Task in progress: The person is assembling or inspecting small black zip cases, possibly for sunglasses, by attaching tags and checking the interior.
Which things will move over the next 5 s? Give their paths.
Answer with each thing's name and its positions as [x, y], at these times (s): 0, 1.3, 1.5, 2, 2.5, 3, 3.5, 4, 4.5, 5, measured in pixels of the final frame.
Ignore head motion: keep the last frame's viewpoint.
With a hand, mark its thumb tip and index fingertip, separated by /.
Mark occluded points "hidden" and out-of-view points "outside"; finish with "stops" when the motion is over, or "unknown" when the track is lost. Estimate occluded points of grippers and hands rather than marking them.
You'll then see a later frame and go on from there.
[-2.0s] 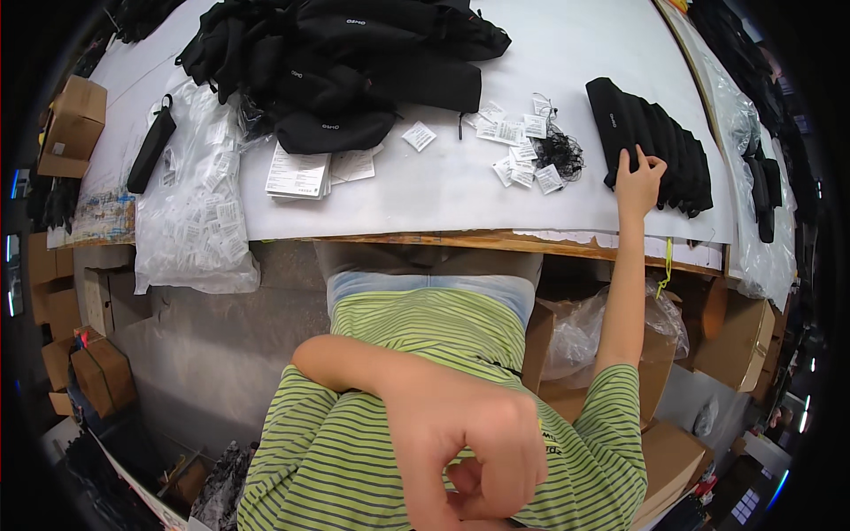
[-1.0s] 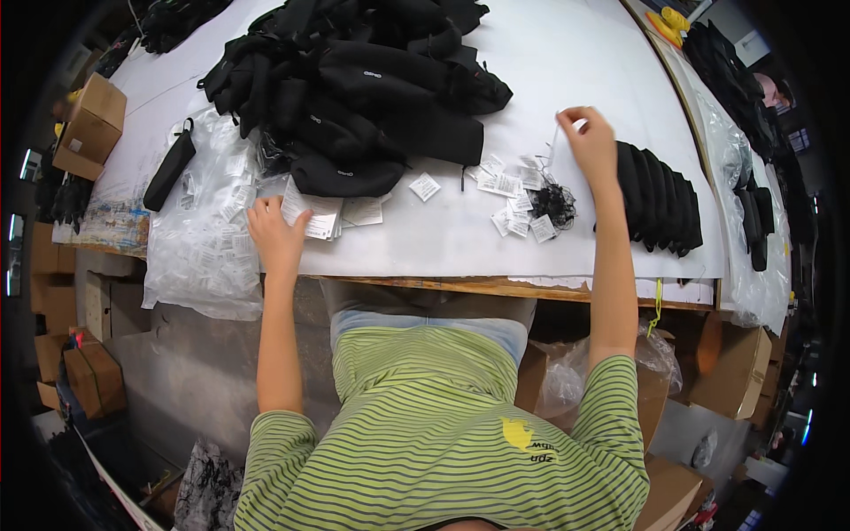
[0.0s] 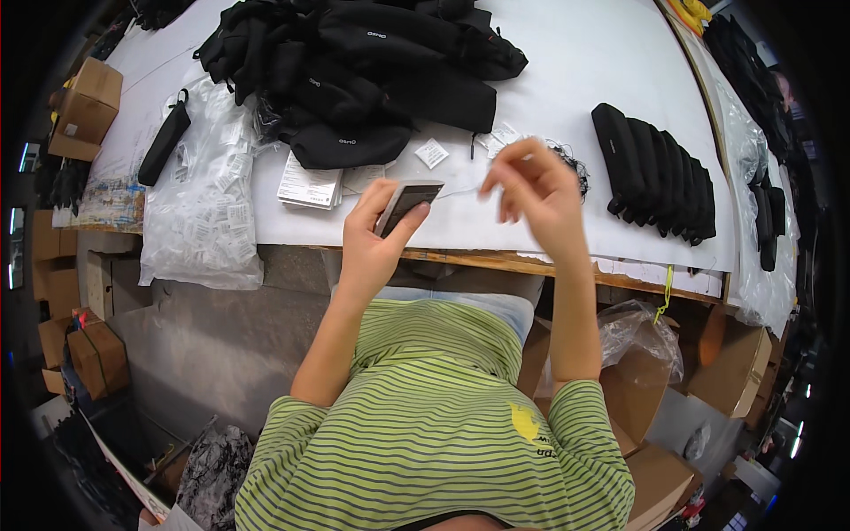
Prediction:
black zip case: [449, 98] [449, 98] [449, 98] [440, 99] [451, 169] [450, 176] [452, 183] [452, 183] [452, 183] [450, 202]
gray and white hang tag: [409, 207] [446, 267] [445, 251] [459, 243] [484, 211] [468, 224] [491, 239] [491, 236] [498, 231] [513, 273]
thin black tag string: [465, 191] [450, 240] [451, 224] [468, 247] [462, 222] [454, 222] [485, 250] [486, 257] [477, 254] [482, 289]
left hand: [427, 210]/[420, 197] [444, 231]/[443, 234] [446, 187]/[443, 189] [382, 115]/[369, 105] [452, 223]/[453, 215] [429, 216]/[426, 214] [470, 253]/[465, 253] [478, 266]/[470, 263] [480, 260]/[468, 256] [498, 302]/[495, 295]
right hand: [489, 175]/[491, 175] [455, 241]/[459, 238] [457, 234]/[455, 236] [471, 250]/[473, 253] [464, 231]/[467, 234] [474, 238]/[475, 230] [508, 237]/[506, 230] [498, 246]/[497, 234] [485, 254]/[494, 243] [482, 230]/[474, 214]

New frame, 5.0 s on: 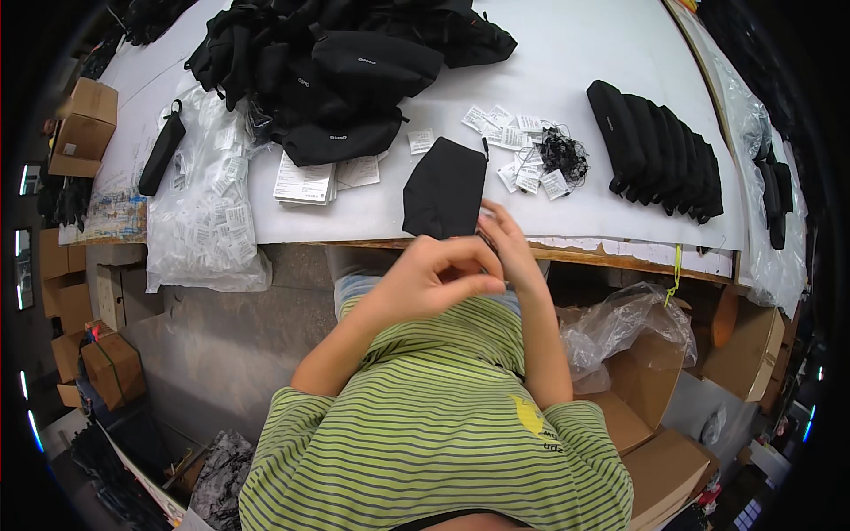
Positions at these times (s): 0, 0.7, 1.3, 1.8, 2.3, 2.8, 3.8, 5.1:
black zip case: [445, 190] [449, 225] [440, 240] [393, 302] [432, 320] [439, 333] [458, 303] [448, 181]
gray and white hang tag: [502, 258] [526, 322] [524, 335] [514, 360] [544, 205] [513, 251] hidden hidden
thin black tag string: [477, 277] [486, 329] [475, 326] [467, 324] [520, 271] [506, 300] hidden hidden
left hand: [494, 289]/[490, 282] [411, 243]/[425, 234] [415, 253]/[430, 236] [376, 318]/[374, 299] [414, 329]/[412, 322] [423, 342]/[417, 336] [442, 307]/[448, 294] [444, 184]/[459, 170]
right hand: [478, 216]/[470, 201] [486, 230]/[480, 214] [473, 243]/[468, 225] [509, 348]/[498, 324] [555, 204]/[541, 216] [521, 247]/[500, 259] [465, 311]/[482, 307] [512, 242]/[516, 235]

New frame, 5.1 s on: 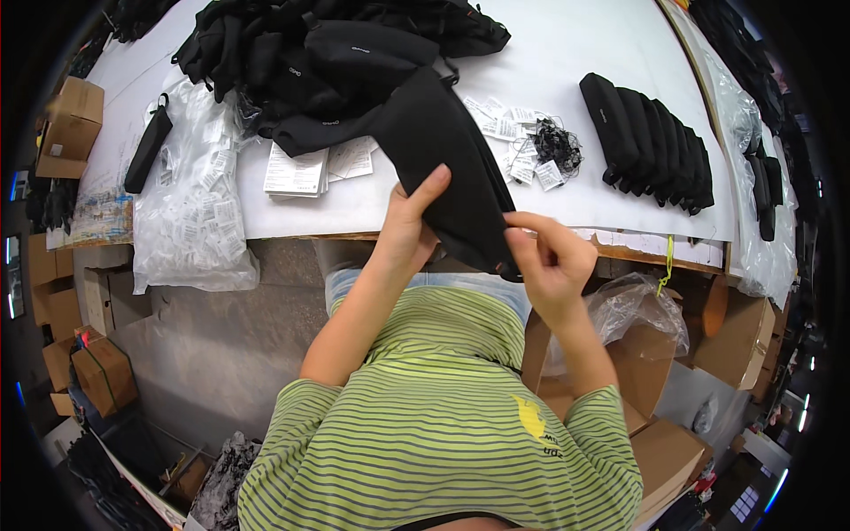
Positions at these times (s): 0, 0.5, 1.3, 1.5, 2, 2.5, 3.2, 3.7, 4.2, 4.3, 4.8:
black zip case: [448, 170] [495, 234] [436, 168] [466, 179] [483, 234] [585, 133] [609, 127] stops
thin black tag string: hidden hidden hidden hidden hidden hidden hidden hidden [535, 146] [531, 133] [504, 158]
left hand: [444, 173]/[457, 161] [494, 233]/[494, 214] [423, 145]/[431, 139] [431, 164]/[443, 156] [430, 245]/[437, 200] [528, 381]/[572, 385] outside [564, 505]/[627, 524] [327, 512]/outside [362, 501]/[405, 524] [280, 323]/[308, 312]
right hand: [513, 231]/[516, 224] [561, 178]/[561, 164] [500, 239]/[523, 216] [501, 242]/[483, 209] [543, 263]/[545, 216] [623, 179]/[627, 153] [626, 146]/[632, 132] [574, 155]/[579, 149] [528, 148]/[532, 146] [535, 137]/[542, 137] [536, 149]/[532, 153]

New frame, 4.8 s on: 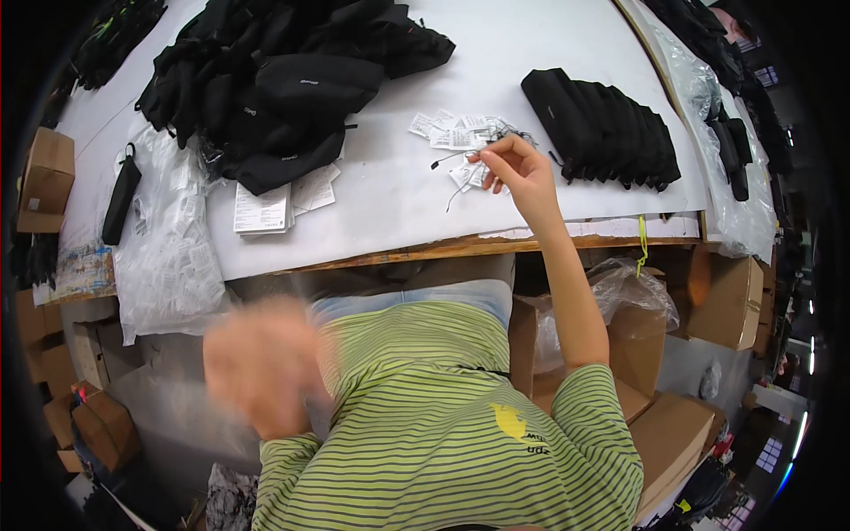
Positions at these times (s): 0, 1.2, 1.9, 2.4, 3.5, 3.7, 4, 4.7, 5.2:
black zip case: [319, 84] [319, 84] [319, 84] [319, 84] [366, 112] [377, 158] [374, 168] [370, 181] [370, 181]
gray and white hang tag: [260, 210] [254, 228] [376, 254] [390, 295] [436, 181] [432, 189] [426, 201] [411, 231] [410, 222]
thin black tag string: [456, 170] [514, 139] [408, 227] [404, 261] [449, 193] [422, 178] [405, 213] [414, 228] [412, 240]
left hand: [260, 359]/[283, 345] [289, 231]/[236, 213] [394, 250]/[380, 238] [393, 262]/[395, 258] [375, 135]/[388, 116] [392, 206]/[401, 192] [387, 223]/[387, 212] [380, 240]/[381, 237] [402, 246]/[399, 246]
right hand: [485, 156]/[483, 160] [512, 125]/[511, 124] [412, 235]/[417, 226] [410, 267]/[412, 259] [447, 198]/[449, 197] [424, 197]/[425, 188] [408, 222]/[407, 211] [439, 218]/[443, 211] [417, 234]/[416, 235]

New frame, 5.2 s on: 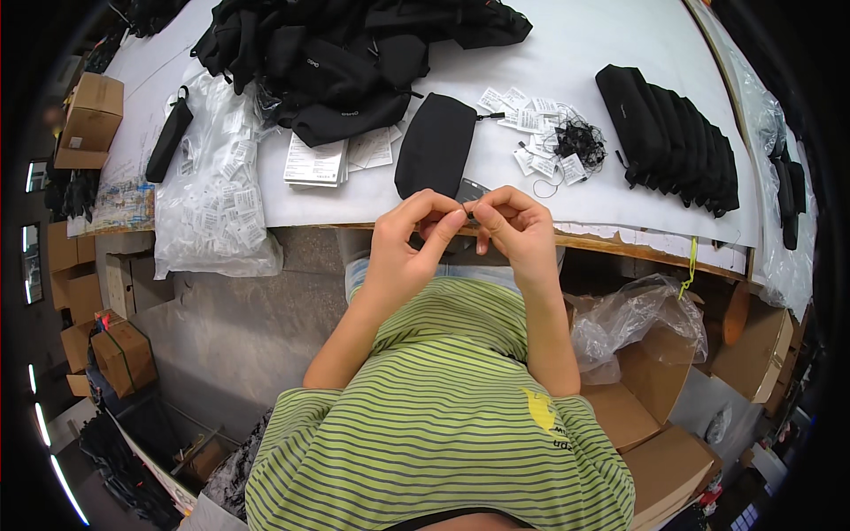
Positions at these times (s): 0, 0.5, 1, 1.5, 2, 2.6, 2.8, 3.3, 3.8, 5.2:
black zip case: [436, 146] [436, 146] [429, 167] [428, 186] [432, 201] [422, 238] [413, 278] [388, 290] [390, 307] [422, 298]
gray and white hang tag: [471, 194] [476, 204] [485, 225] [494, 273] [499, 286] [492, 291] [495, 287] [456, 260] [434, 275] [522, 208]
thin black tag string: [470, 214] [462, 228] [509, 268] hidden hidden hidden hidden hidden hidden [500, 261]
left hand: [458, 217]/[455, 217] [463, 230]/[456, 227] [504, 286]/[497, 278] [420, 208]/[441, 197] [411, 228]/[418, 221] [399, 251]/[407, 238] [387, 287]/[382, 271] [364, 308]/[364, 292] [345, 320]/[350, 301] [388, 316]/[390, 304]
right hand: [477, 208]/[475, 209] [472, 228]/[474, 228] [467, 184]/[450, 188] [468, 213]/[470, 203] [469, 227]/[472, 219] [475, 262]/[473, 245] [482, 312]/[478, 264] [468, 297]/[479, 287] [420, 296]/[406, 284] [526, 200]/[502, 201]

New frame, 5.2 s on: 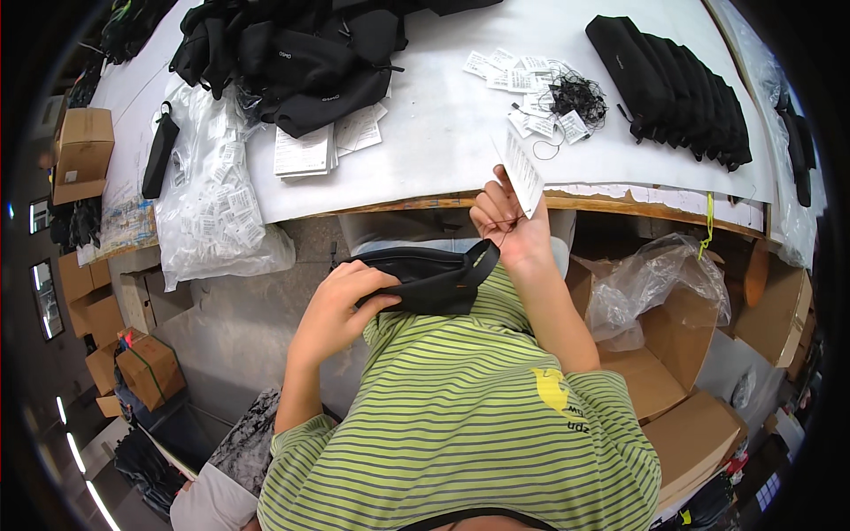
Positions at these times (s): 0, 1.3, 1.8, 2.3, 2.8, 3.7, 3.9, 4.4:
black zip case: [422, 279] [494, 264] [485, 266] [499, 243] [477, 157] [491, 219] [484, 211] [447, 159]
small white sachet: [477, 64] [477, 64] [477, 64] [460, 58] hidden hidden hidden hidden
left hand: [392, 301]/[392, 288] [460, 276]/[471, 273] [497, 202]/[500, 193] [471, 73]/[466, 57] [422, 153]/[403, 117] [498, 201]/[496, 191] [489, 191]/[488, 184] [426, 147]/[442, 143]
right hand: [523, 164]/[496, 168] [496, 246]/[508, 249] [515, 296]/[526, 278] [543, 281]/[549, 272] [531, 217]/[539, 206] [549, 161]/[553, 155] [532, 190]/[536, 185] [494, 246]/[476, 209]

